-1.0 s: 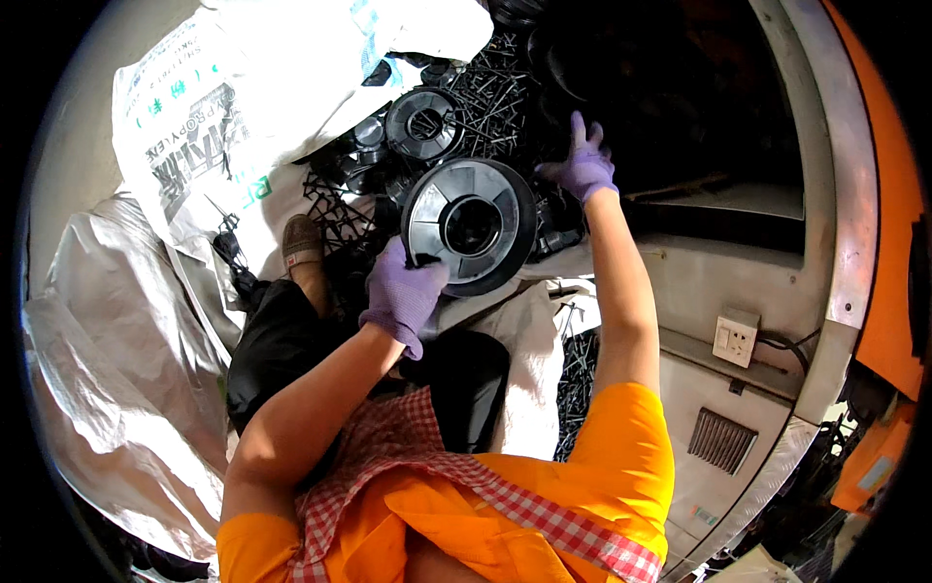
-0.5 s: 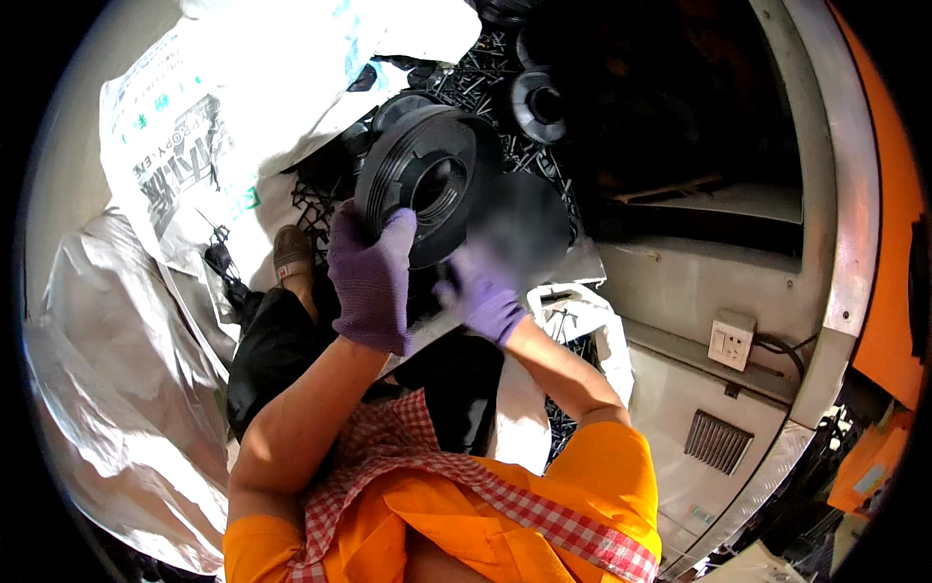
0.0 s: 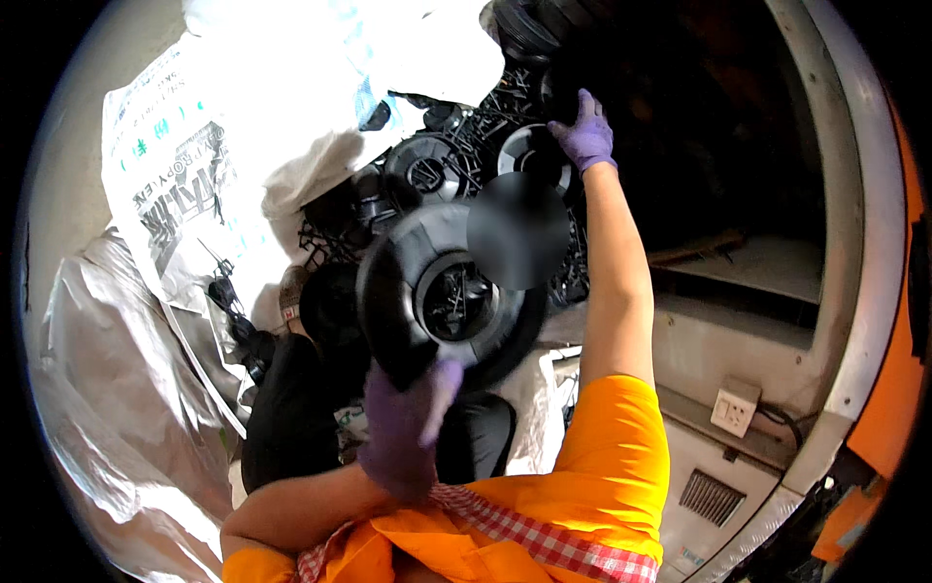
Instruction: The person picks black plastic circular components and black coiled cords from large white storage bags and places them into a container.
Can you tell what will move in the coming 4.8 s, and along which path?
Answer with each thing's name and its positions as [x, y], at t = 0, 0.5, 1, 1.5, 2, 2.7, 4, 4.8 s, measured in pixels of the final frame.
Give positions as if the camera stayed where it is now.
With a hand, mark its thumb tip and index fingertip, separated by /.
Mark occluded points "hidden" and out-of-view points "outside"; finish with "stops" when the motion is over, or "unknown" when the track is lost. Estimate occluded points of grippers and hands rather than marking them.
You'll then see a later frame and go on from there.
large black plastic ribbed ring: [451, 296] [521, 354] [536, 372] [537, 368] [507, 347] [529, 356] [527, 301] hidden
wide black plastic disc with centre hole: [580, 90] [520, 143] [365, 275] [365, 275] [365, 275] [365, 275] [365, 275] hidden
small black plastic ring: [533, 157] [444, 211] [258, 268] [258, 268] [258, 268] [258, 268] [258, 268] hidden
grey-black flat plastic ring: hidden hidden hidden hidden hidden hidden [512, 124] [359, 160]
left hand: [452, 369]/[438, 349] [512, 420]/[490, 376] [514, 439]/[505, 395] [522, 425]/[506, 385] [503, 400]/[476, 356] [518, 414]/[496, 365] [497, 379]/[460, 311] [482, 320]/[511, 282]
right hand: [553, 122]/[584, 88] [480, 194]/[492, 147] [538, 222]/[574, 189] [533, 214]/[554, 187] [588, 205]/[608, 196] [579, 186]/[595, 175] [526, 123]/[575, 86] [580, 173]/[624, 171]

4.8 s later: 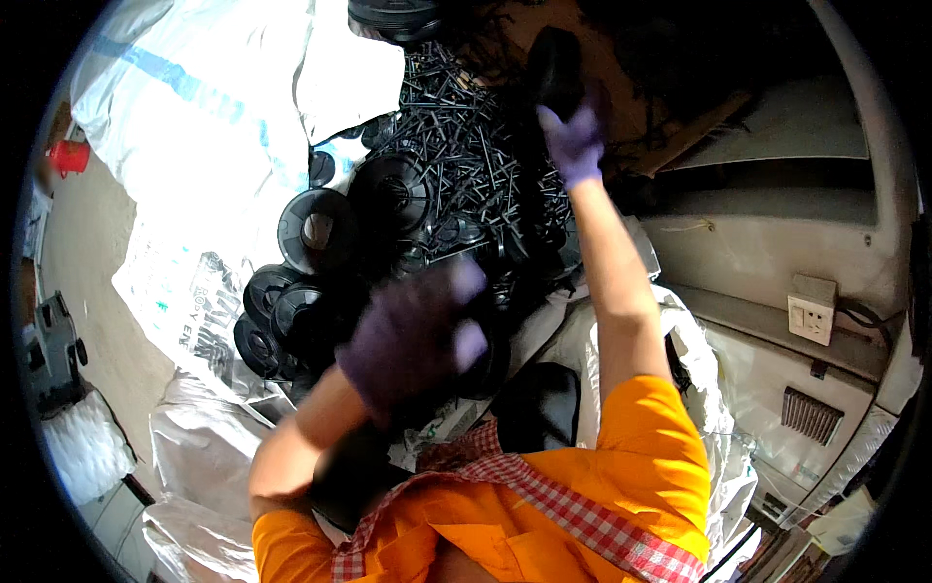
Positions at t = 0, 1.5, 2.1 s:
left hand: [465, 330]/[472, 285] [413, 291]/[402, 251] [430, 94]/[398, 99]
right hand: [533, 109]/[581, 81] [554, 202]/[582, 187] [505, 139]/[554, 142]

